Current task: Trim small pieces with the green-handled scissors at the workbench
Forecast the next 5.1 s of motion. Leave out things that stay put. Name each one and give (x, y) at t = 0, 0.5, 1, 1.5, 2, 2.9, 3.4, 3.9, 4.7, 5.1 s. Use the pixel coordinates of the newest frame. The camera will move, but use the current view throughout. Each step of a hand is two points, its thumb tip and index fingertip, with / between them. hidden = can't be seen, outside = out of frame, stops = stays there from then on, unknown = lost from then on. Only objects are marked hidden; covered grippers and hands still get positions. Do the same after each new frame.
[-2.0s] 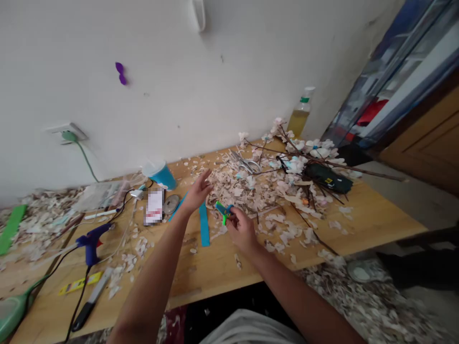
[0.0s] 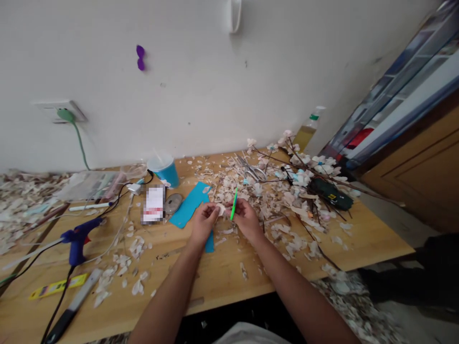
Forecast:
green and blue scissors: (235, 204) (240, 201) (236, 204) (231, 208) (227, 210) (220, 212) stops
small pale petal piece: (220, 208) (225, 211) (222, 210) (211, 206) (208, 204) (210, 205) (206, 205) (202, 201) (211, 204) (208, 206)
left hand: (219, 208)/(217, 207) (228, 213)/(224, 211) (226, 213)/(222, 207) (214, 206)/(210, 205) (212, 206)/(205, 200) (213, 209)/(207, 201) (209, 205)/(206, 202) (205, 202)/(202, 200) (212, 205)/(210, 205) (214, 206)/(214, 206)

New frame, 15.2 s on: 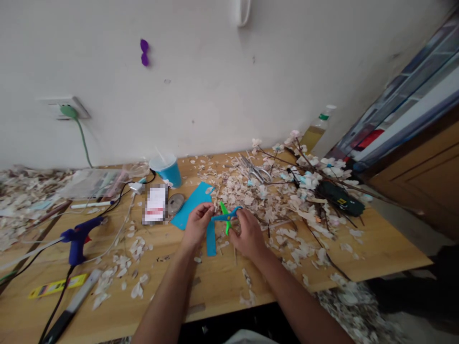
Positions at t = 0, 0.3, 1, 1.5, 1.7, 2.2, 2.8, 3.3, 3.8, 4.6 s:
small pale petal piece: (214, 208) (214, 210) (213, 211) (216, 213) (217, 213) (216, 213) (216, 214) (213, 213) (213, 216) (214, 221)
left hand: (215, 207)/(215, 207) (217, 211)/(216, 209) (215, 213)/(217, 209) (219, 212)/(217, 213) (219, 211)/(217, 212) (220, 215)/(218, 212) (219, 214)/(217, 216) (218, 217)/(217, 213) (216, 215)/(213, 216) (217, 220)/(215, 217)
right hand: (230, 229)/(229, 215) (230, 228)/(230, 219) (232, 228)/(232, 224) (234, 226)/(234, 226) (234, 225)/(233, 225) (230, 229)/(232, 224) (233, 229)/(235, 228) (229, 233)/(231, 230) (231, 231)/(232, 230) (232, 232)/(233, 227)

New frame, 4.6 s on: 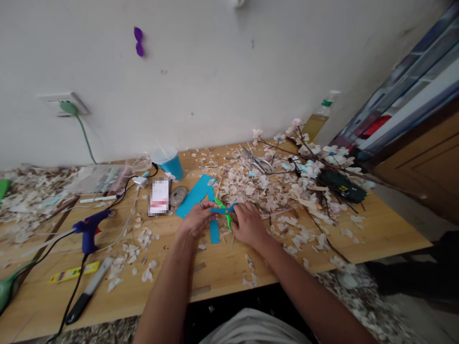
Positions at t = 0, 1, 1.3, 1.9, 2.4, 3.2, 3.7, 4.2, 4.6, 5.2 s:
green and blue scissors: (225, 210) (227, 209) (226, 210) (228, 211) (262, 209) (256, 237) (233, 239) (233, 243) stops
small pale petal piece: (216, 210) (215, 206) (215, 204) (216, 204) (218, 203) (210, 211) (219, 228) (221, 232) stops
left hand: (219, 209)/(217, 207) (219, 205)/(217, 204) (220, 208)/(219, 206) (218, 203)/(217, 204) (215, 201)/(215, 200) (212, 211)/(210, 204) (225, 228)/(216, 219) (230, 235)/(228, 233) (229, 235)/(229, 237) (225, 234)/(225, 237)
right hand: (234, 221)/(235, 216) (232, 220)/(234, 214) (232, 220)/(234, 217) (236, 216)/(234, 218) (247, 218)/(248, 205) (258, 247)/(257, 241) (236, 254)/(235, 242) (235, 259)/(234, 251) (239, 258)/(236, 251) (240, 258)/(236, 254)

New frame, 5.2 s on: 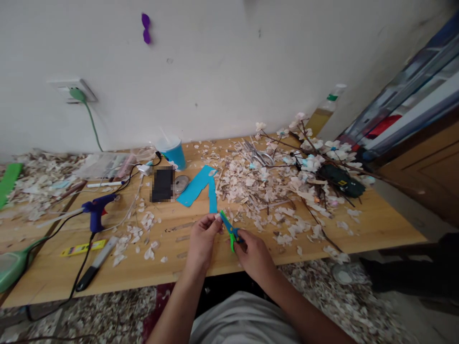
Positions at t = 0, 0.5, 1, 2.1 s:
green and blue scissors: (230, 230) (229, 231) (230, 231) (249, 225)
left hand: (222, 217)/(222, 221) (223, 220)/(223, 223) (223, 222)/(222, 225) (129, 234)/(130, 233)
right hand: (236, 243)/(232, 239) (233, 246)/(231, 237) (233, 245)/(231, 239) (245, 235)/(247, 230)

